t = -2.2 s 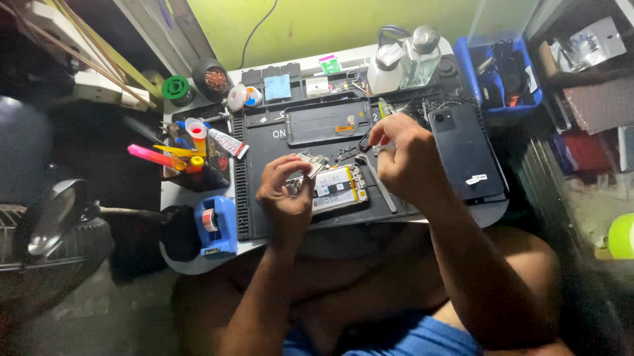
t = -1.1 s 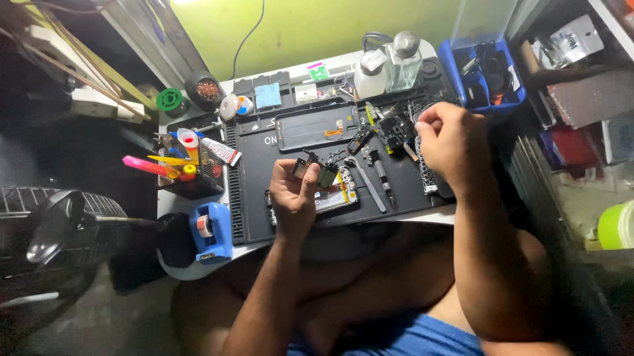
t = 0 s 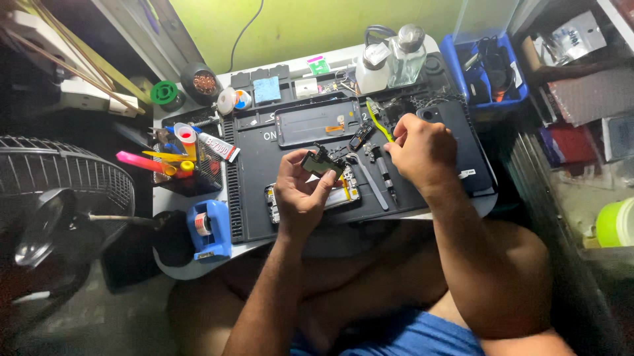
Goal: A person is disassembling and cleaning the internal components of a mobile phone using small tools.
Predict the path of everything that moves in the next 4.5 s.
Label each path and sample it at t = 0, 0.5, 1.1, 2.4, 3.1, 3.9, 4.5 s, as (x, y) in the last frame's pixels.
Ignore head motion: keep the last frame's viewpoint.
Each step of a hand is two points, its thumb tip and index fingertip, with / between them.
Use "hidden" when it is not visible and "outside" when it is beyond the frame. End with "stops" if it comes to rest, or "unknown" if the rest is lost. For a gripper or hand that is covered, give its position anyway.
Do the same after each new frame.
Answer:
phone circuit board: (323, 165) (326, 160) (328, 165) (329, 165) (328, 165) (325, 161) (311, 159)
yellow-green toothbrush: (381, 126) (398, 107) (351, 153) (358, 150) (361, 146) (369, 134) (365, 143)
left hand: (334, 172)/(315, 155) (333, 173)/(313, 144) (327, 171)/(314, 140) (317, 169)/(314, 145) (316, 167)/(313, 142) (316, 167)/(305, 143) (311, 168)/(289, 147)
right hand: (395, 146)/(400, 140) (415, 121)/(412, 112) (347, 166)/(336, 145) (346, 149)/(342, 142) (349, 141)/(345, 134) (362, 133)/(357, 127) (350, 144)/(340, 154)

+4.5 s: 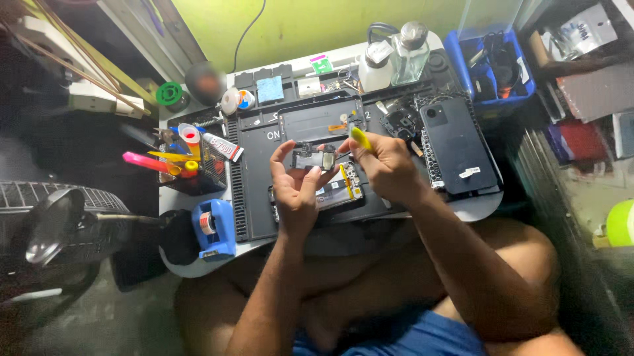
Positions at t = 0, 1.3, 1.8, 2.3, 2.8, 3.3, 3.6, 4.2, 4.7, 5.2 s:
phone circuit board: (314, 158) (324, 155) (333, 162) (336, 164) (341, 169) (344, 169) (340, 170) (342, 172) (342, 173) (340, 178)
yellow-green toothbrush: (364, 141) (354, 151) (359, 151) (358, 148) (357, 144) (357, 144) (363, 146) (353, 148) (351, 149) (361, 154)
left hand: (314, 166)/(291, 146) (335, 174)/(316, 137) (335, 174)/(331, 142) (333, 174)/(331, 144) (336, 172)/(347, 154) (335, 174)/(340, 149) (332, 172)/(336, 147) (335, 175)/(341, 152) (334, 173)/(346, 158) (337, 169)/(353, 186)
right hand: (353, 142)/(342, 152) (334, 159)/(336, 158) (334, 158)/(335, 147) (334, 161)/(340, 162) (340, 158)/(342, 163) (341, 157)/(345, 163) (335, 162)/(344, 163) (337, 160)/(344, 160) stops

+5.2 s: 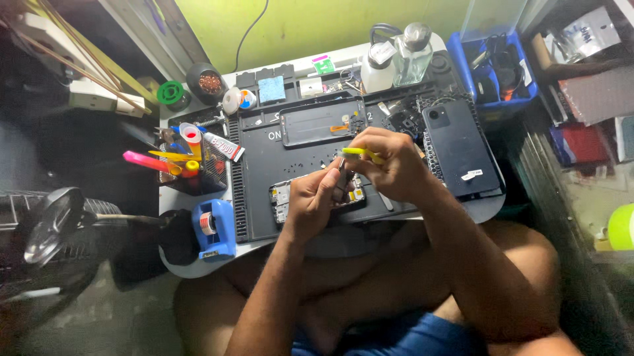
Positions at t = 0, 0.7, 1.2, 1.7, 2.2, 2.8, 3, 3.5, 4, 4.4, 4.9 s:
yellow-green toothbrush: (364, 154) (367, 153) (365, 149) (356, 149) (363, 148) (358, 156) (359, 156) (358, 156) (356, 160) (354, 165) (366, 152)
left hand: (340, 169)/(355, 186) (339, 169)/(354, 180) (342, 171)/(344, 190) (334, 165)/(345, 187) (339, 164)/(351, 176) (336, 166)/(341, 161) (339, 168)/(343, 161) (333, 167)/(342, 158) (330, 170)/(339, 155) (330, 169)/(341, 157) (328, 166)/(342, 165)
right hand: (343, 160)/(346, 157) (354, 169)/(358, 164) (348, 160)/(358, 157) (346, 162)/(357, 162) (352, 164)/(364, 171) (352, 172)/(362, 167) (354, 171)/(366, 167) (346, 169)/(351, 159) (339, 171)/(340, 161) (338, 173)/(336, 165) (347, 165)/(349, 157)

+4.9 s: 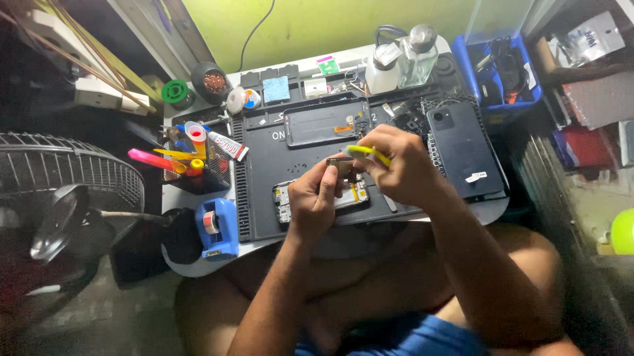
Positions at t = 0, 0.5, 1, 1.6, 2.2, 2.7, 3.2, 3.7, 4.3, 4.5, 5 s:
phone circuit board: (342, 168) (341, 160) (345, 161) (351, 163) (349, 167) (348, 166) (347, 165) (343, 157) (322, 156) (311, 161) (307, 161)
yellow-green toothbrush: (371, 153) (375, 146) (376, 142) (380, 142) (380, 140) (376, 140) (378, 142) (377, 141) (393, 123) (376, 142) (354, 157)
thin grey and copper shielding sheet: (342, 168) (343, 161) (347, 162) (355, 162) (354, 163) (353, 163) (353, 162) (350, 154) (367, 146) (364, 169) hidden
left hand: (332, 167)/(347, 166) (332, 167)/(338, 152) (340, 170)/(342, 155) (345, 171)/(349, 157) (346, 172)/(352, 160) (348, 175)/(349, 161) (348, 174)/(348, 160) (341, 173)/(339, 151) (333, 167)/(324, 147) (328, 168)/(316, 155) (322, 165)/(298, 154)
right hand: (351, 166)/(353, 158) (357, 163)/(356, 145) (360, 159)/(364, 149) (363, 156)/(372, 156) (366, 147)/(369, 151) (364, 150)/(369, 152) (361, 153)/(371, 155) (357, 153)/(359, 148) (382, 134)/(378, 141) (374, 152)/(369, 158) (348, 168)/(349, 169)

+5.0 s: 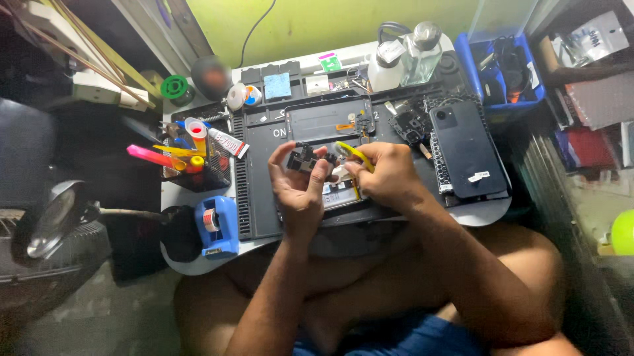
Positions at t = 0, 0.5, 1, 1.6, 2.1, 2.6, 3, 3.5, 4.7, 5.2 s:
phone circuit board: (309, 159) (322, 154) (327, 159) (332, 163) stops
yellow-green toothbrush: (357, 155) (356, 151) (353, 155) (359, 156) (363, 154) (360, 155) (350, 174) (354, 173) (355, 164) (357, 163)
left hand: (325, 163)/(300, 152) (330, 168)/(298, 134) (341, 171)/(306, 136) (350, 174)/(322, 145) (352, 175)/(324, 147) stops
right hand: (350, 167)/(351, 168) (354, 144)/(343, 135) (349, 154)/(338, 148) (352, 153)/(345, 149) (355, 150)/(349, 151) (353, 150)/(348, 155) (342, 170)/(339, 170) (347, 170)/(344, 171) (352, 152)/(347, 158) (352, 150)/(349, 155)

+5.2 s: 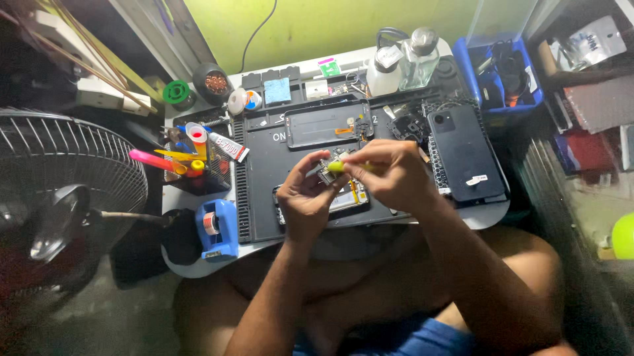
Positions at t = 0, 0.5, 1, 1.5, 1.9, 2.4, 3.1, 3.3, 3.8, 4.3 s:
yellow-green toothbrush: (354, 167) (373, 142) (376, 143) (381, 150) (373, 153) (371, 151) (376, 152) stops
left hand: (349, 179)/(324, 153) (345, 178)/(319, 150) (342, 177)/(317, 147) (341, 179)/(314, 145) (342, 180)/(318, 147) (349, 186)/(326, 150) stops
right hand: (349, 155)/(346, 159) (365, 138)/(364, 134) (366, 141)/(363, 133) (354, 160)/(355, 150) (346, 161)/(346, 154) (352, 154)/(354, 156) (352, 159)/(353, 155) (347, 158)/(351, 156) (352, 159)/(357, 160) (352, 156)/(357, 158)

